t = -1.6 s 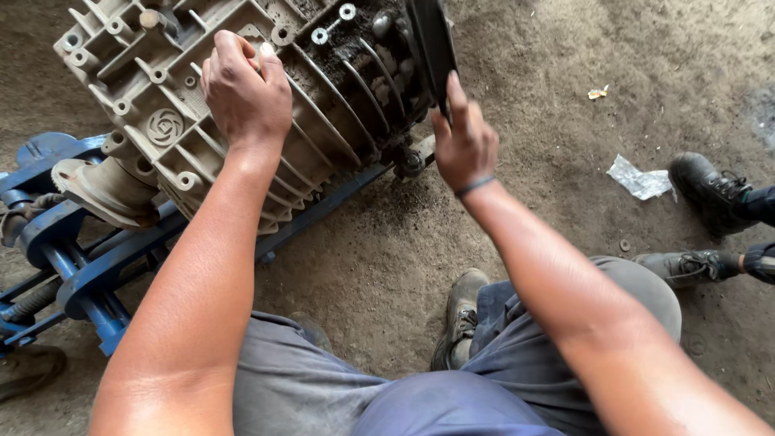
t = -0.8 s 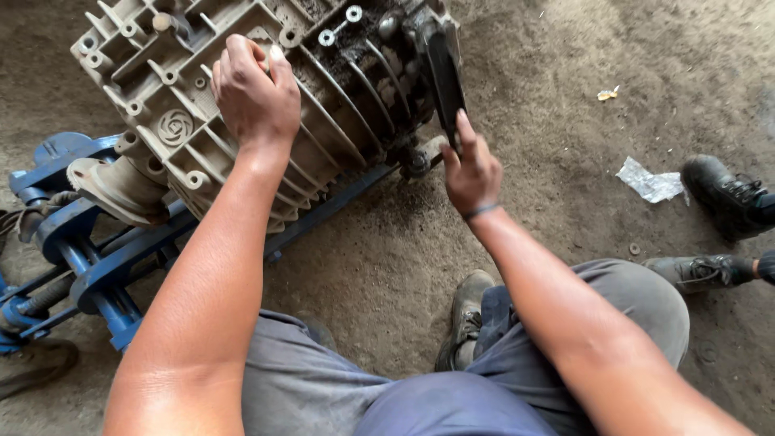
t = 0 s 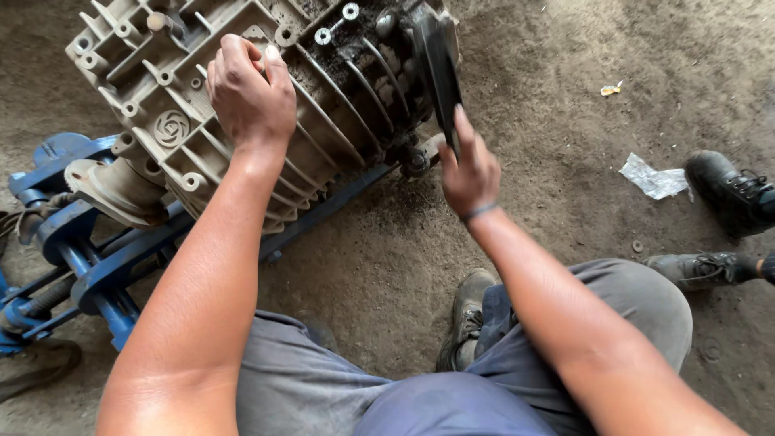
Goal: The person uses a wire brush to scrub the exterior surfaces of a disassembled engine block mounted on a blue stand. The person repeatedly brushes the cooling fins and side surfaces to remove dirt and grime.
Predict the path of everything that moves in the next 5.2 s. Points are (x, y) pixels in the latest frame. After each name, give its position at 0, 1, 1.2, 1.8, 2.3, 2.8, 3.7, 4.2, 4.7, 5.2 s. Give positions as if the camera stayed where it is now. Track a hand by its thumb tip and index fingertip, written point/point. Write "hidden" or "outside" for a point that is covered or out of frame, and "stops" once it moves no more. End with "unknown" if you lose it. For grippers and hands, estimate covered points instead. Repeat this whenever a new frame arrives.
black wire brush: (443, 82) (450, 64) (429, 36) (447, 63) (447, 53) (446, 42) (433, 32) outside (395, 8) (371, 9)
right hand: (443, 142)/(460, 110) (465, 110)/(471, 65) (450, 76)/(454, 35) (466, 112)/(473, 68) (401, 3)/(407, 14) (469, 96)/(477, 55) (463, 86)/(469, 44) (392, 43)/(396, 2) (425, 48)/(424, 11) (372, 25)/(390, 4)

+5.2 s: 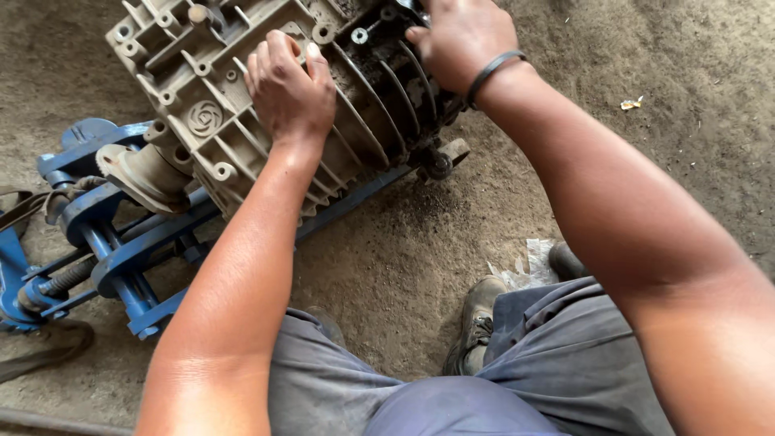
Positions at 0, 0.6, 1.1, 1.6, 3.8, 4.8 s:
black wire brush: (409, 10) (408, 10) (446, 43) hidden hidden (435, 64)
right hand: (409, 25)/(428, 6) (437, 53)/(444, 19) (464, 85)/(469, 45) unknown

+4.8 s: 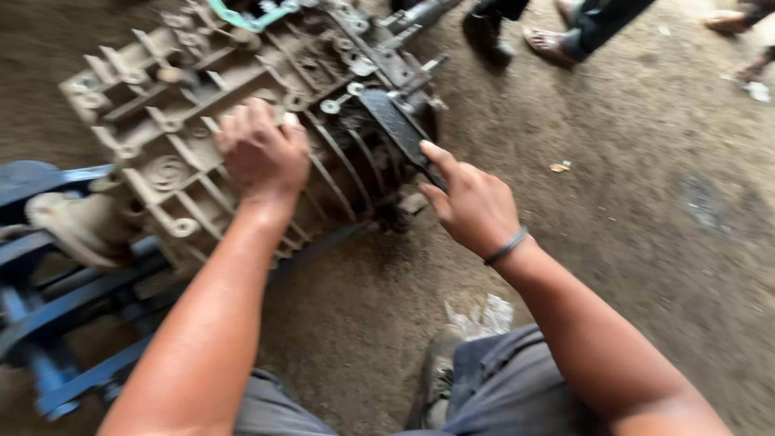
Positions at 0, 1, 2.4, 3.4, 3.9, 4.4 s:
black wire brush: (404, 136) (360, 82) (405, 165) (373, 126) (409, 168) (402, 165)
right hand: (423, 184)/(427, 137) (384, 132)/(385, 90) (419, 215)/(422, 173) (400, 178)/(401, 142) (430, 217)/(431, 179) (422, 217)/(423, 178)

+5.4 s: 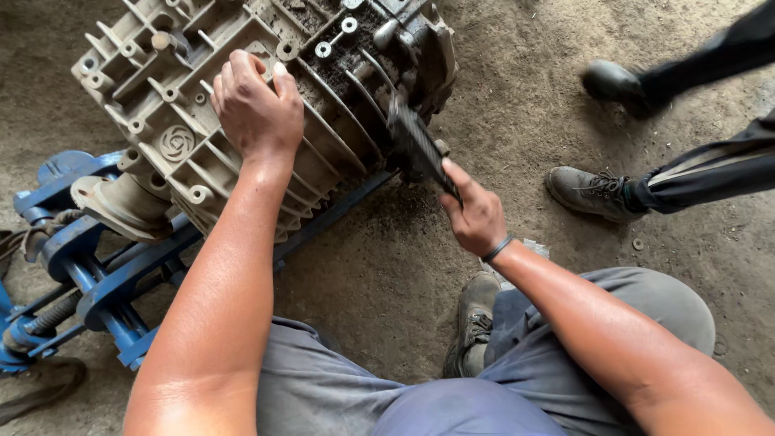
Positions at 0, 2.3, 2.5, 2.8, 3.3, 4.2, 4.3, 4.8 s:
black wire brush: (424, 150) (419, 149) (407, 121) (371, 77) (424, 133) (420, 132) (404, 116) (423, 141)
right hand: (442, 190)/(445, 156) (421, 169)/(432, 162) (416, 147)/(429, 150) (380, 94)/(401, 107) (435, 166)/(451, 172) (433, 165)/(443, 171) (417, 146)/(428, 153) (441, 170)/(459, 176)

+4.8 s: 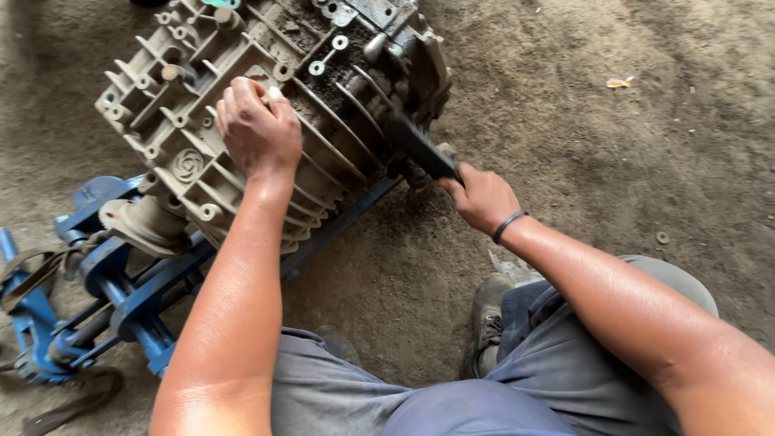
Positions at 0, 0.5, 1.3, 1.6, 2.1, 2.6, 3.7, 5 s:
black wire brush: (421, 149) (402, 131) (366, 81) (412, 131) (415, 76) (437, 104) (444, 123) (423, 59)
right hand: (440, 176)/(460, 181) (416, 158)/(434, 167) (387, 119)/(409, 127) (430, 156)/(447, 159) (442, 101)/(465, 115) (452, 132)/(451, 149) (453, 142)/(453, 164) (442, 97)/(452, 127)

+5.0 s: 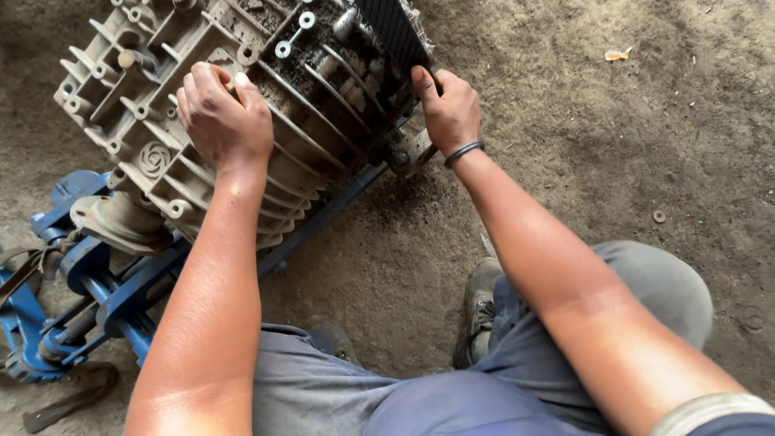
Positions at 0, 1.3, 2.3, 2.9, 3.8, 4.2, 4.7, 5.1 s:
black wire brush: (400, 36) (402, 53) (425, 119) (414, 99) (431, 109) (407, 87) (395, 41) (426, 110)
right hand: (421, 79)/(435, 110) (417, 90)/(432, 126) (436, 139)/(440, 158) (428, 127)/(433, 142) (439, 141)/(440, 164) (428, 114)/(433, 143) (428, 56)/(427, 104) (449, 120)/(443, 148)

